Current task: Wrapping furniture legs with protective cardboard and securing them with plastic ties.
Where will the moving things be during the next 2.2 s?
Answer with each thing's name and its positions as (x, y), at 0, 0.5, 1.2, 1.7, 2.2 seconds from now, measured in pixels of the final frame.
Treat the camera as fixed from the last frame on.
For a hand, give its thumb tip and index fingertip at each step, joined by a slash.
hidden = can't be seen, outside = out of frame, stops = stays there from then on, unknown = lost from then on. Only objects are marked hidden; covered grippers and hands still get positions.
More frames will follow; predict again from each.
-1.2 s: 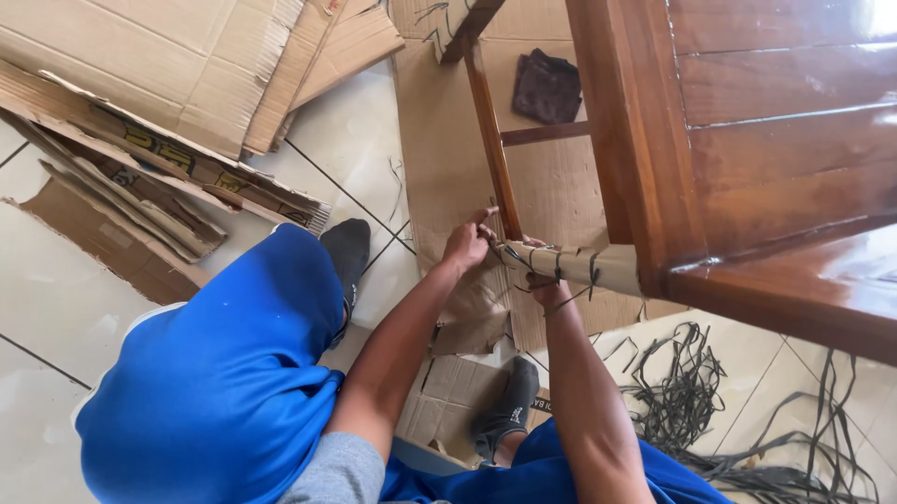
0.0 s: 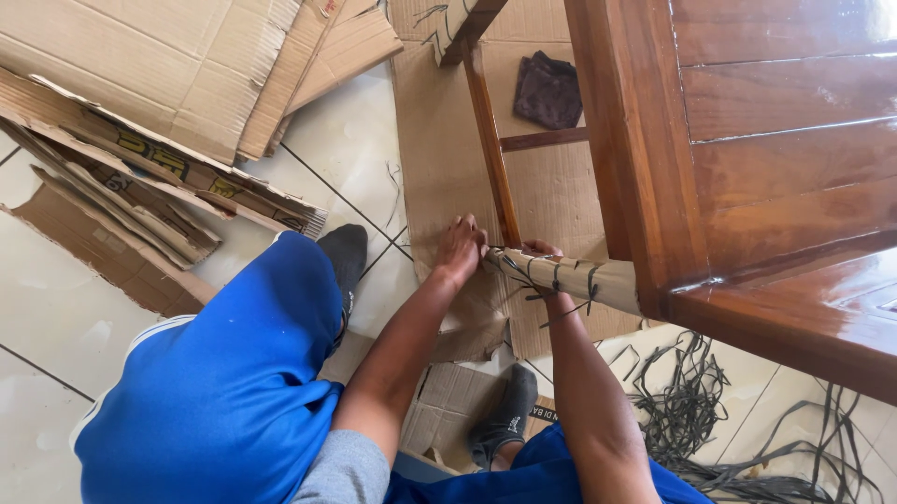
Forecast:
left hand: (480, 251)/(475, 248) (482, 253)/(490, 251) (475, 268)/(474, 265) (484, 278)/(477, 275) (481, 282)/(479, 278)
right hand: (521, 247)/(522, 243) (514, 277)/(508, 281) (492, 292)/(494, 278) (483, 301)/(482, 295) (480, 305)/(480, 302)

